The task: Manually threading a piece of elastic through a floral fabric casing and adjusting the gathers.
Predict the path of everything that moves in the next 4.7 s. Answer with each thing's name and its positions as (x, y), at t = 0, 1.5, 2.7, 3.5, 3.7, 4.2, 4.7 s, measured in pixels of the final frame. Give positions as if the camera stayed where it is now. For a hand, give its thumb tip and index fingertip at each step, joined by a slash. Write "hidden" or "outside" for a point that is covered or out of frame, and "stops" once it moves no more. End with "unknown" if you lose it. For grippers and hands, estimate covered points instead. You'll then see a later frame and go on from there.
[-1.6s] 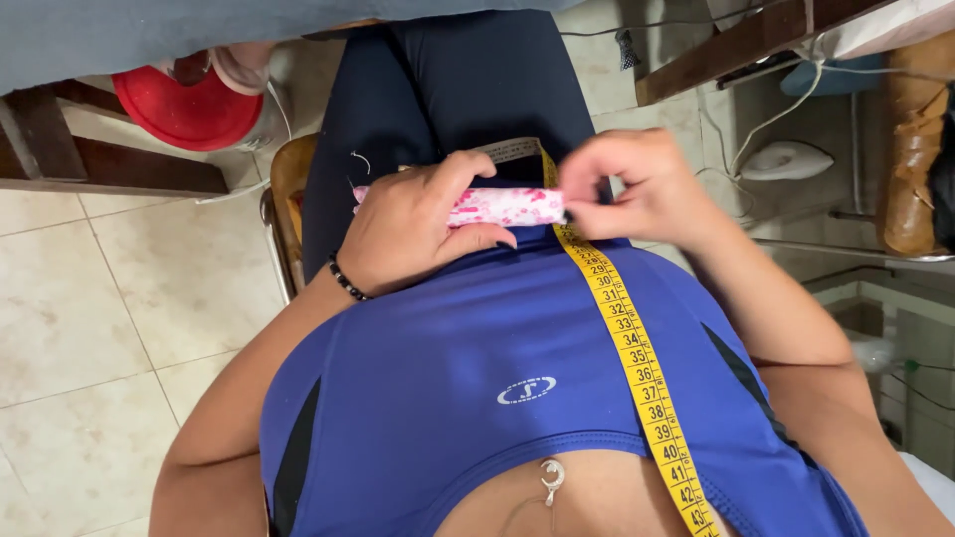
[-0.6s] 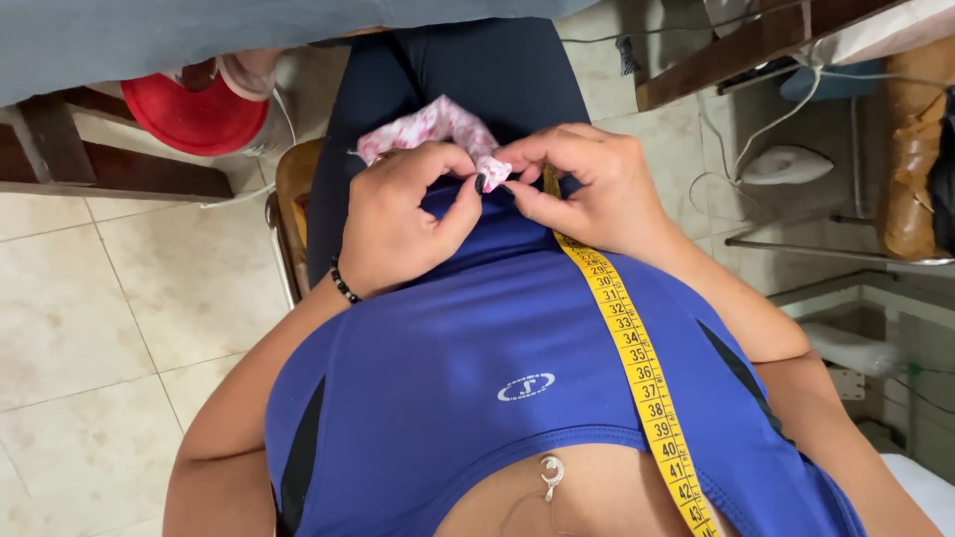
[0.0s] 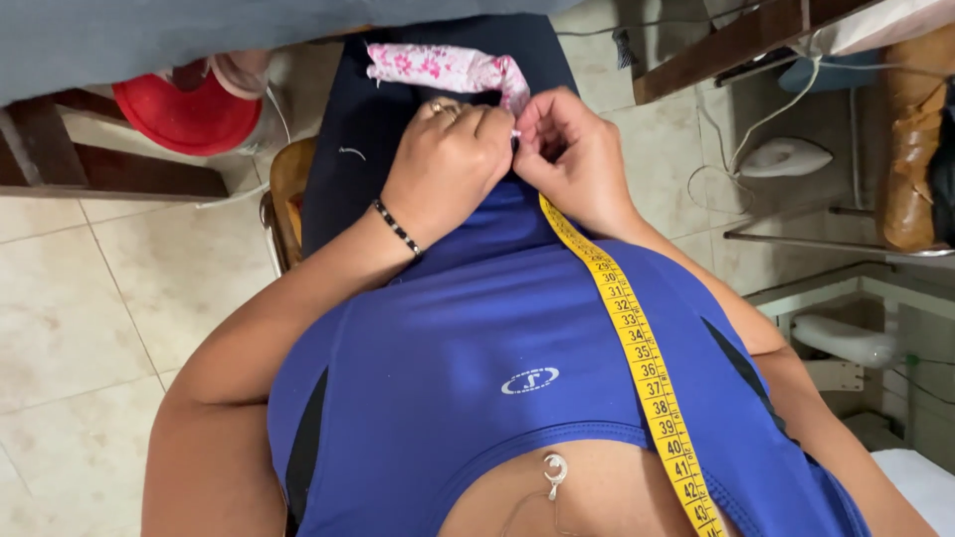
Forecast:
pink floral fabric tube: (466, 69) (436, 77) (477, 191) (489, 180) (498, 183) (451, 122) (371, 124)
left hand: (502, 119)/(486, 144) (477, 124)/(466, 138) (478, 189)/(493, 178) (457, 195)/(431, 173) (447, 187)/(437, 184) (419, 117)/(409, 124) (486, 132)/(470, 129)
right hand: (524, 149)/(524, 137) (539, 119)/(520, 117) (538, 188)/(542, 183) (599, 163)/(600, 158) (614, 156)/(626, 158) (591, 90)/(594, 95) (525, 119)/(511, 105)

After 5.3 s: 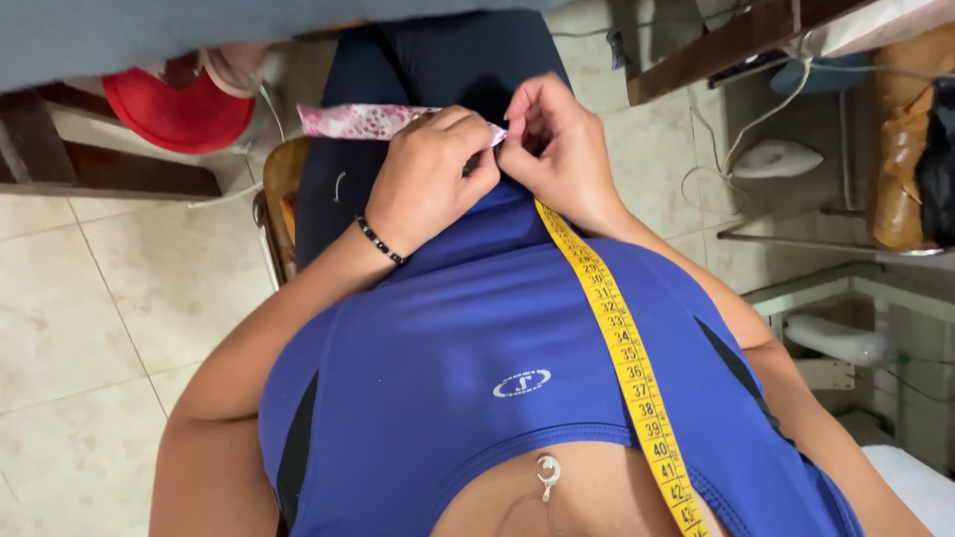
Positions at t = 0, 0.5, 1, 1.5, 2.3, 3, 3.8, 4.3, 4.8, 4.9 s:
pink floral fabric tube: (391, 121) (414, 86) (411, 87) (438, 62) (369, 85) (448, 201) (465, 211) (469, 198) (325, 160) (322, 154)
left hand: (480, 147)/(474, 158) (466, 131)/(458, 145) (474, 133)/(461, 126) (491, 125)/(481, 130) (507, 156)/(502, 126) (478, 199)/(491, 186) (430, 205)/(419, 205) (410, 186)/(408, 200) (467, 157)/(438, 180) (454, 151)/(433, 179)
right hand: (509, 134)/(514, 125) (506, 124)/(523, 137) (494, 145)/(507, 156) (510, 133)/(498, 98) (506, 145)/(499, 148) (523, 190)/(527, 177) (576, 204)/(588, 201) (618, 166)/(626, 173) (510, 161)/(520, 167) (517, 164)/(522, 169)

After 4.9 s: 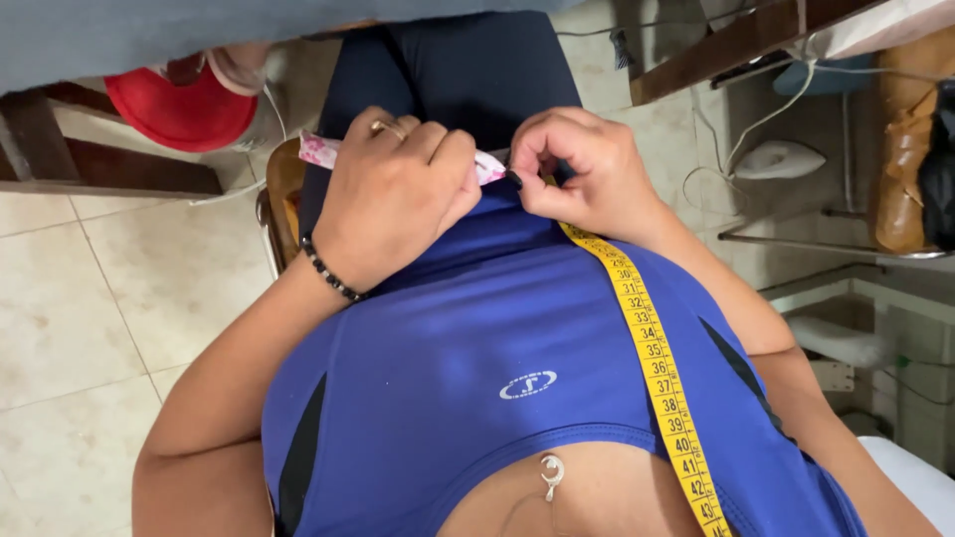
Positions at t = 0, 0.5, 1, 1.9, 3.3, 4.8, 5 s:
pink floral fabric tube: (328, 152) (359, 163) (391, 141) (456, 123) (376, 117) (365, 150) (377, 141)
left hand: (460, 150)/(439, 179) (497, 154)/(482, 166) (509, 103)/(503, 109) (470, 129)/(435, 111) (470, 134)/(459, 146) (499, 149)/(486, 125) (501, 155)/(493, 135)
right hand: (523, 165)/(528, 169) (521, 144)/(519, 136) (529, 106)/(533, 99) (584, 100)/(589, 98) (499, 116)/(504, 123) (546, 119)/(551, 111) (541, 131)/(539, 126)

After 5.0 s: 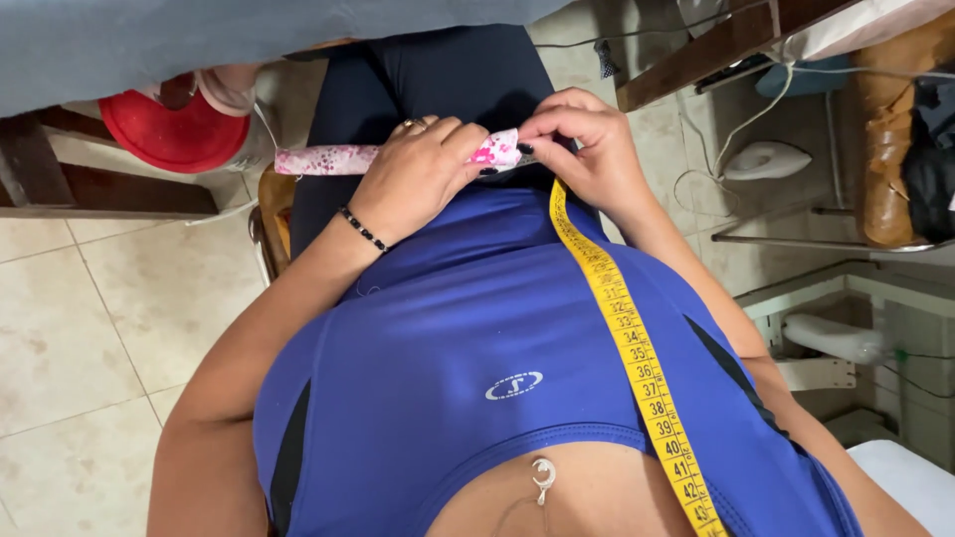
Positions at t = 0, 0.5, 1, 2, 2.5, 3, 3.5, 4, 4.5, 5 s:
pink floral fabric tube: (363, 158) (361, 168) (425, 161) hidden hidden hidden outside outside outside outside
metal scissors: hidden hidden hidden outside (546, 74) (551, 94) (528, 117) (573, 144) (564, 144) (573, 147)
left hand: (485, 165)/(477, 146) (479, 184)/(468, 150) (412, 185)/(376, 156) unknown
right hand: (522, 141)/(520, 136) (499, 193)/(507, 185) (631, 109)/(641, 112) outside (625, 113)/(604, 98) (640, 129)/(617, 115) (577, 99)/(550, 85) (621, 98)/(584, 100) (602, 86)/(581, 65) (617, 103)/(586, 100)

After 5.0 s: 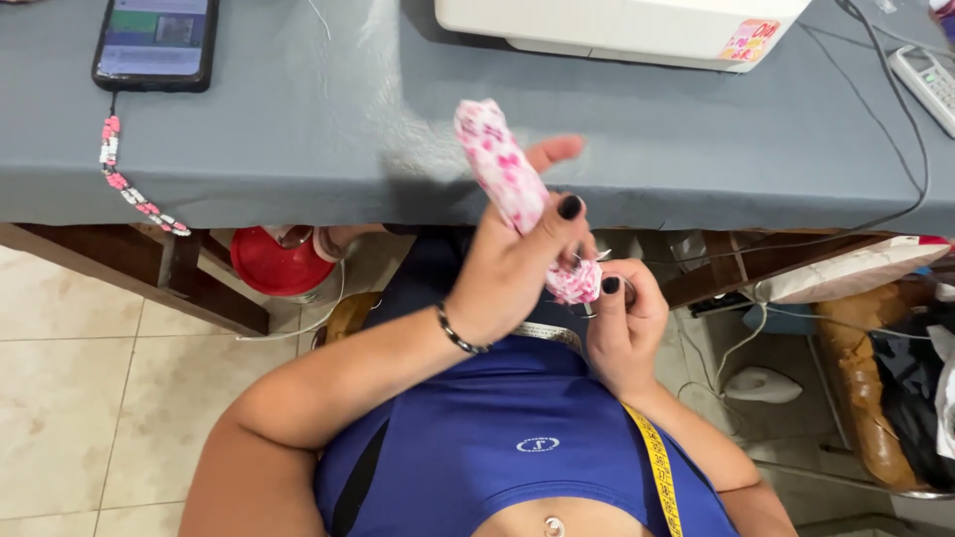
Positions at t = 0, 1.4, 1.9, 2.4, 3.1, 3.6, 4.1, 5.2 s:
pink floral fabric tube: (519, 194) (510, 217) (514, 207) (524, 225) (513, 228) (482, 203) (526, 229) (499, 217)
left hand: (574, 202)/(579, 148) (553, 208)/(565, 214) (552, 226)/(567, 190) (578, 223)/(598, 235) (564, 225)/(586, 237) (480, 176)/(520, 175) (572, 252)/(587, 213) (538, 218)/(555, 196)
right hand: (614, 280)/(595, 279) (608, 276)/(589, 281) (614, 264)/(590, 274) (605, 262)/(586, 278) (601, 265)/(584, 262) (601, 270)/(579, 275) (614, 264)/(590, 263) (622, 271)/(599, 273)

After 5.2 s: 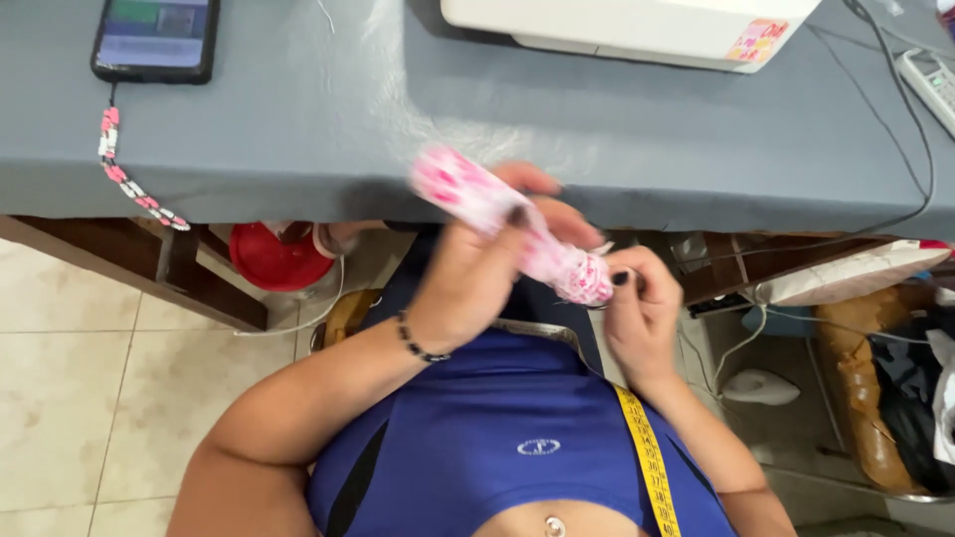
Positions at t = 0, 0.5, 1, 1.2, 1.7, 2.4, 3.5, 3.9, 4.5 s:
pink floral fabric tube: (500, 216) (359, 190) (487, 310) (490, 302) (455, 277) (442, 271) (468, 282) (474, 285) (479, 268)
left hand: (539, 218)/(556, 196) (445, 293)/(454, 256) (482, 312)/(487, 295) (477, 298)/(493, 289) (504, 314)/(488, 317) (514, 301)/(510, 302) (493, 299)/(461, 278) (476, 302)/(456, 276) (441, 260)/(434, 259)
right hand: (623, 271)/(600, 273) (711, 136)/(720, 91) (684, 201)/(671, 197) (526, 306)/(524, 300) (511, 304)/(511, 303) (533, 300)/(527, 299) (543, 298)/(545, 291) (649, 327)/(655, 328) (559, 289)/(560, 278)

